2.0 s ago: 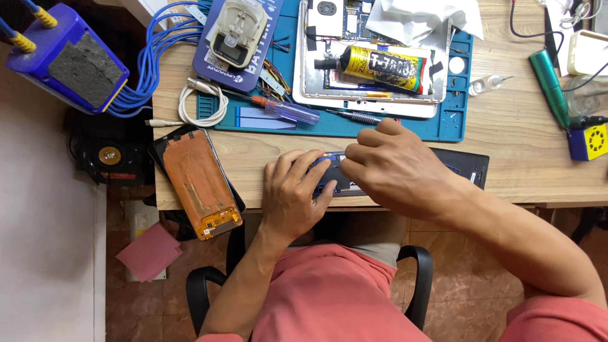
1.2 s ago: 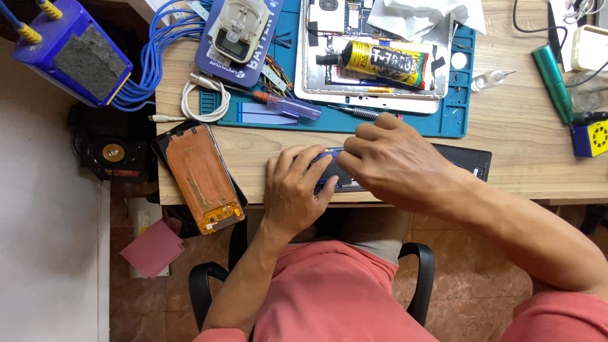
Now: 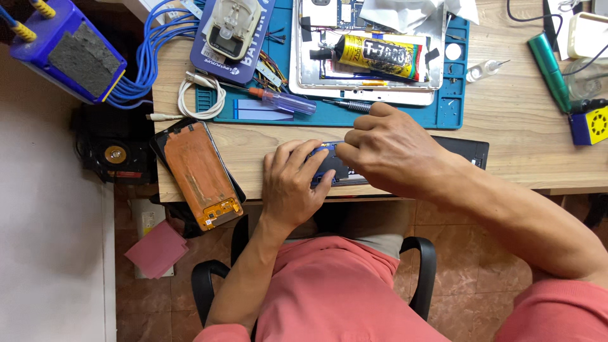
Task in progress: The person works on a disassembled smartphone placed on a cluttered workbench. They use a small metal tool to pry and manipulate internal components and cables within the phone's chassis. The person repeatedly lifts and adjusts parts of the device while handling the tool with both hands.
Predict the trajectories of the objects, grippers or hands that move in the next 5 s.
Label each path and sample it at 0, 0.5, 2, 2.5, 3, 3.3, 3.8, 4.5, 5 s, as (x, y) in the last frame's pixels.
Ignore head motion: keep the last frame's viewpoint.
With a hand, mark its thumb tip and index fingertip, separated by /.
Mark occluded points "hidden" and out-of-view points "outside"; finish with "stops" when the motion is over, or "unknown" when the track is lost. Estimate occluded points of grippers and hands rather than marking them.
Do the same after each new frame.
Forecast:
red precision screwdriver: hidden (558, 92) (508, 90) stops
dark metal screwdriver with red cap: (355, 106) (355, 106) (511, 124) (456, 160) (456, 155) (417, 135) (399, 128) (407, 130) (388, 147)
left hand: (334, 169)/(327, 151) (342, 172)/(346, 159) (332, 169)/(329, 146) (332, 168)/(331, 147) (339, 162)/(338, 144) (379, 150)/(368, 125) (390, 144)/(379, 115) (388, 149)/(373, 116) (363, 130)/(365, 142)
right hand: (351, 146)/(361, 158) (557, 91)/(568, 87) (531, 135)/(534, 117) (468, 168)/(468, 164) (469, 159)/(467, 156) (431, 143)/(430, 137) (412, 134)/(411, 128) (420, 138)/(419, 131) (408, 162)/(409, 157)

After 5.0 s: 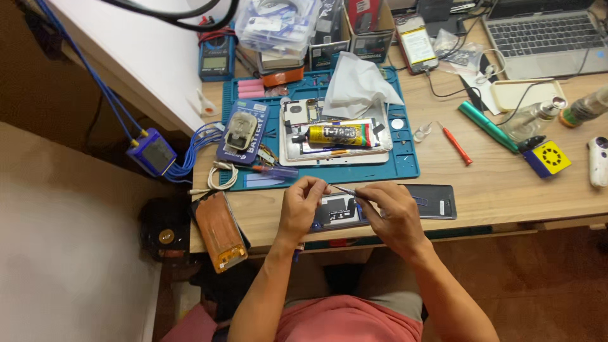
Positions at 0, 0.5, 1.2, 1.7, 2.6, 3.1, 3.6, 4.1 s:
dark metal screwdriver with red cap: (353, 193) (339, 197) (335, 203) (338, 205) (341, 195) (327, 193) (324, 192) (314, 198)
left hand: (324, 180)/(329, 188) (310, 187)/(313, 185) (302, 200)/(303, 196) (306, 209)/(307, 203) (303, 202)/(308, 204) (308, 215)/(308, 205) stops
right hand: (358, 197)/(355, 192) (340, 200)/(336, 196) (333, 203)/(327, 201) (339, 205)/(331, 204) (338, 198)/(345, 187) (327, 196)/(329, 188) (325, 197)/(324, 187) (320, 199)/(315, 200)

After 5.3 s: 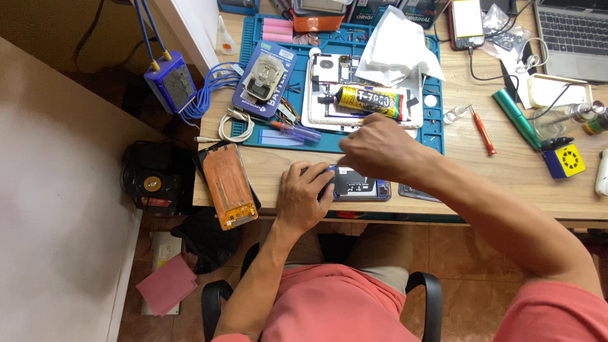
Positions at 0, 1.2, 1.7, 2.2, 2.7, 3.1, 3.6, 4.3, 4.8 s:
dark metal screwdriver with red cap: (344, 158) (344, 161) (396, 147) (393, 156) (362, 171) (366, 176) stops
left hand: (331, 185)/(333, 173) (332, 185)/(334, 173) (334, 186)/(334, 173) (327, 171)/(327, 164) (320, 164)/(325, 163) (327, 173)/(328, 169) (312, 165)/(313, 173) (323, 171)/(320, 171) (325, 174)/(324, 170)
right hand: (343, 159)/(353, 156) (340, 161)/(355, 158) (396, 149)/(396, 145) (386, 158)/(385, 153) (367, 175)/(367, 172) (370, 179)/(370, 175) (373, 182)/(372, 173) (369, 186)/(370, 178) (368, 184)/(369, 177)

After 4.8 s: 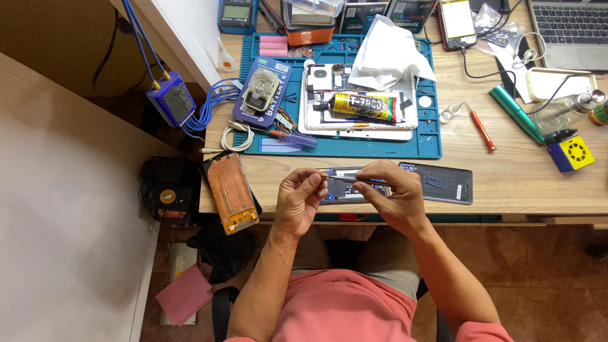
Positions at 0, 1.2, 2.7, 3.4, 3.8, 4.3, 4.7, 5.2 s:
dark metal screwdriver with red cap: (355, 180) (347, 199) hidden hidden hidden hidden hidden (371, 157)
left hand: (319, 177)/(318, 173) (322, 191)/(318, 172) stops
right hand: (356, 184)/(356, 177) (350, 199)/(351, 198) (336, 200)/(344, 192) (335, 194)/(337, 191) (336, 194)/(340, 193) (336, 190)/(347, 188) (338, 191)/(344, 189) (374, 163)/(371, 161)

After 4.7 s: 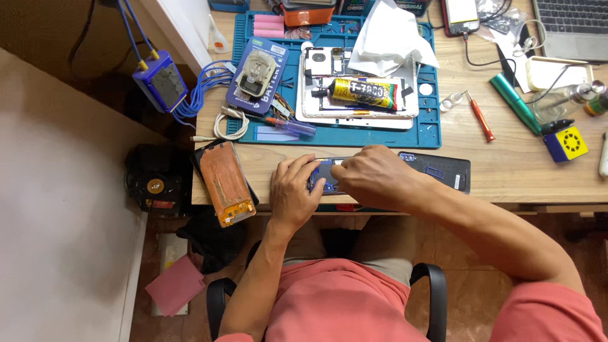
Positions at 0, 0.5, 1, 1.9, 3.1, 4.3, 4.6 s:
dark metal screwdriver with red cap: hidden (378, 147) (421, 147) (463, 190) (455, 182) (403, 168) (396, 169)
left hand: (324, 179)/(319, 163) (324, 181)/(319, 163) (326, 180)/(321, 162) (424, 201)/(416, 172) (423, 189)/(417, 165) (366, 152)/(373, 158) (360, 156)/(363, 158)
right hand: (342, 182)/(349, 180) (380, 152)/(377, 150) (416, 145)/(419, 142) (461, 191)/(464, 185) (446, 182)/(447, 177) (408, 170)/(412, 164) (396, 171)/(399, 164)

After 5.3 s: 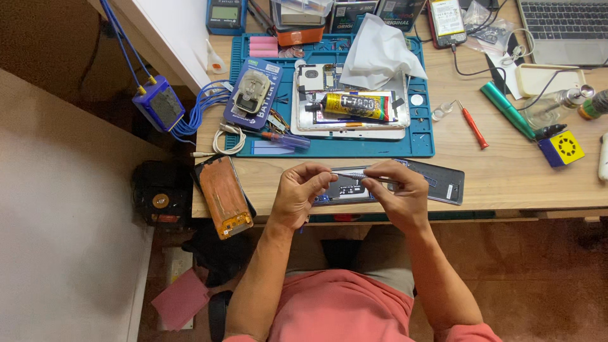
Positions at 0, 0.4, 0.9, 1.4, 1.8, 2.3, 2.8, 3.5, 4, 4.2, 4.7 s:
dark metal screwdriver with red cap: (364, 177) (357, 199) (347, 202) hidden hidden hidden hidden hidden hidden hidden (448, 202)
left hand: (332, 176)/(331, 169) (310, 182)/(307, 168) (320, 189)/(312, 167) (320, 189)/(312, 168) (320, 189)/(313, 169) (320, 189)/(312, 170) (320, 189)/(312, 170) (321, 189)/(313, 170) (323, 190)/(313, 170) (322, 190)/(314, 171) (327, 188)/(318, 173)
right hand: (363, 179)/(366, 172) (359, 199)/(357, 196) (345, 204)/(348, 201) (341, 209)/(342, 210) (334, 208)/(338, 206) (333, 203)/(340, 202) (338, 202)/(344, 200) (337, 203)/(343, 198) (331, 198)/(347, 200) (384, 181)/(378, 177) (443, 202)/(445, 195)

